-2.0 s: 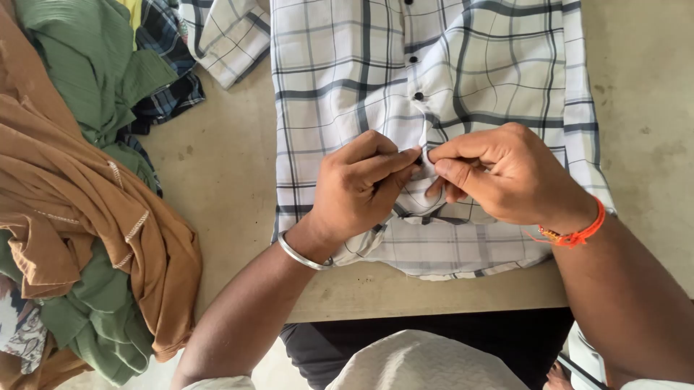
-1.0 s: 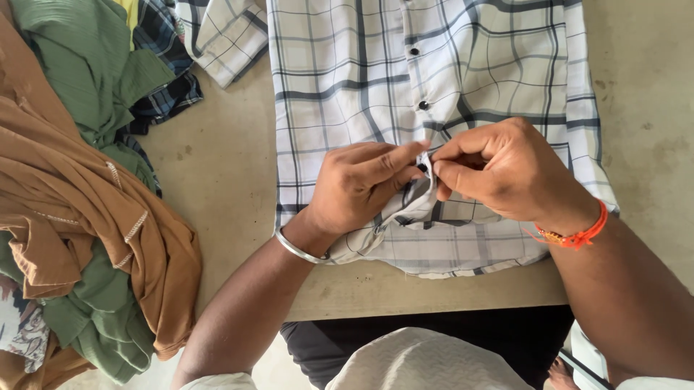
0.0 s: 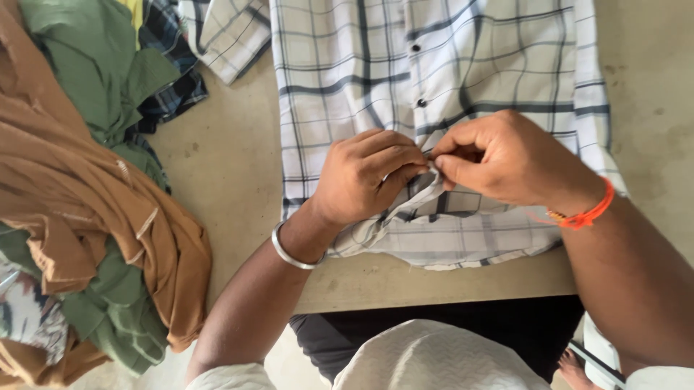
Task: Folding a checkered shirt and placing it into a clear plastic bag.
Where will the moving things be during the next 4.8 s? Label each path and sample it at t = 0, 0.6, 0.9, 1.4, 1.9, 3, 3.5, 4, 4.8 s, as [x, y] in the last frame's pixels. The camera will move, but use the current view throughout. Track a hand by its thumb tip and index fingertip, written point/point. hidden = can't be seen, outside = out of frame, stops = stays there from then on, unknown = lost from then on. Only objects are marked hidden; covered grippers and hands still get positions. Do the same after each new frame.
white checkered shirt: [436, 97] [436, 98] [431, 98] [428, 96] [434, 99] [426, 66] [434, 65] [421, 63] [423, 64]
left hand: [420, 167]/[419, 162] [422, 158]/[419, 146] [425, 160]/[422, 149] [413, 158]/[412, 150] [418, 158]/[417, 151] [413, 158]/[417, 149] [419, 151]/[437, 133] [407, 140]/[415, 131] [418, 146]/[423, 135]
right hand: [443, 164]/[433, 166] [426, 162]/[431, 158] [429, 165]/[429, 163] [427, 169]/[423, 155] [420, 173]/[432, 155] [438, 147]/[455, 157] [444, 139]/[464, 153] [432, 134]/[440, 129] [440, 137]/[447, 141]

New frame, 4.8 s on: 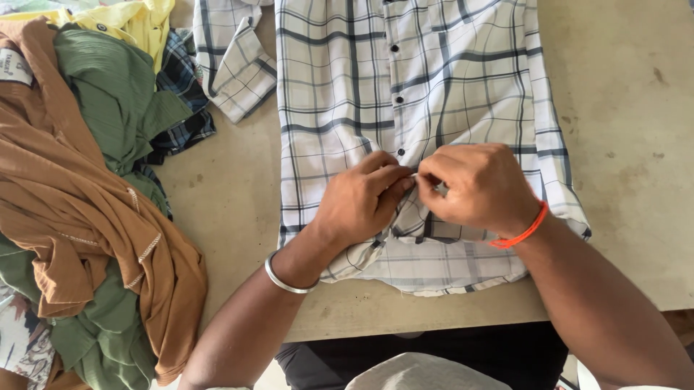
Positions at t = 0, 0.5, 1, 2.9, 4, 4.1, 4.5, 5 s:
white checkered shirt: [410, 114] [417, 131] [445, 170] [463, 177] [478, 207] [475, 201] [488, 202] [482, 203]
left hand: [406, 181]/[410, 172] [320, 143]/[306, 116] outside/[376, 388] [250, 38]/outside [248, 281]/[248, 264] [246, 283]/[248, 261] [273, 287]/[232, 251] [297, 291]/[294, 238]
right hand: [424, 174]/[430, 177] [362, 258]/[363, 188] [590, 344]/[559, 303] unknown

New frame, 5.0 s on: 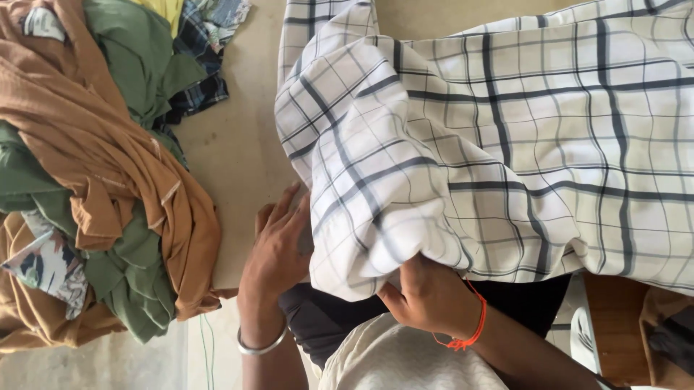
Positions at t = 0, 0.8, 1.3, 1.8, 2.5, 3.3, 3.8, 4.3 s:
white checkered shirt: [499, 152] [491, 154] [497, 163] [506, 158] [518, 162] [509, 159] [505, 158] [500, 163]
left hand: [314, 246]/[311, 193] [261, 241]/[243, 225] [299, 228]/[285, 198] [295, 214]/[306, 206] [318, 145]/[313, 139] [217, 228]/[206, 219] [259, 287]/[239, 256] [263, 232]/[248, 208]
right hand: [379, 282]/[393, 233] [410, 355]/[394, 271] [446, 201]/[441, 148] [465, 94]/[479, 46] [467, 98]/[488, 53] [463, 100]/[481, 57] [463, 99]/[482, 56] [553, 68]/[575, 25]

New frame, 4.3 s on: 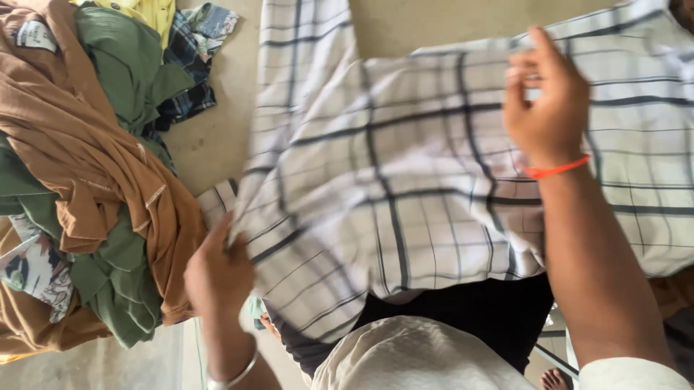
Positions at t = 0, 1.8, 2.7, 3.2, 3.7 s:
white checkered shirt: [477, 163] [445, 114] [451, 136] [437, 148] [446, 135]
left hand: [244, 236]/[229, 214] outside [249, 45]/[227, 35] [232, 1]/outside [300, 56]/outside
right hand: [514, 69]/[531, 26] [633, 7]/[626, 19] [629, 24]/[634, 33] unknown

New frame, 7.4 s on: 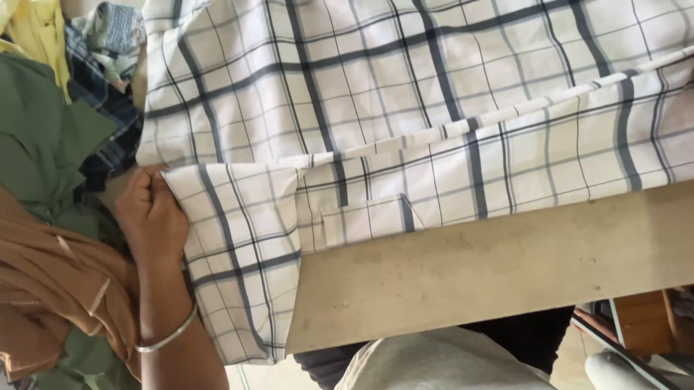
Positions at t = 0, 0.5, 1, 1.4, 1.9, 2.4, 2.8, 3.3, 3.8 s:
white checkered shirt: [418, 108] [424, 99] [435, 138] [435, 138] [435, 138] [424, 125] [416, 126] [402, 136] [411, 122]
left hand: [155, 172]/[171, 170] [166, 167]/[178, 163] [264, 264]/[229, 220] [339, 249]/[306, 201] [215, 342]/[202, 333] [277, 338]/[226, 347] [291, 371]/[268, 330] outside/[331, 371] [266, 339]/[243, 334]

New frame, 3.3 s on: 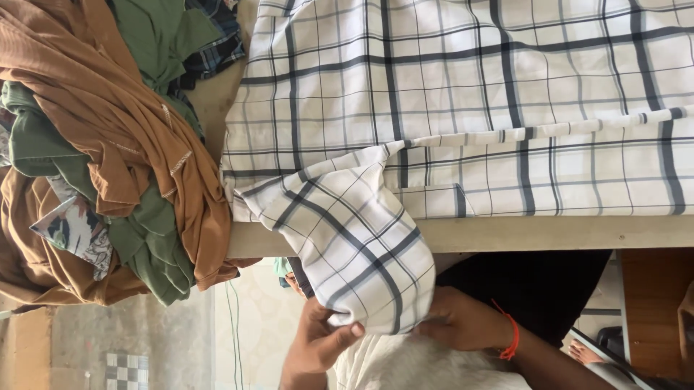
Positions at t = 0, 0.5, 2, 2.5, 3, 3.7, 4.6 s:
white checkered shirt: [472, 108] [474, 110] [505, 121] [505, 100] [520, 107] [520, 107] [510, 114]
left hand: [356, 330]/[353, 302] [321, 238]/[304, 227] [343, 119]/[339, 126] [331, 110]/[321, 132] [406, 183]/[379, 123] [389, 206]/[354, 144] [275, 30]/[259, 19]
right hand: [417, 335]/[402, 320] [535, 319]/[529, 307] unknown

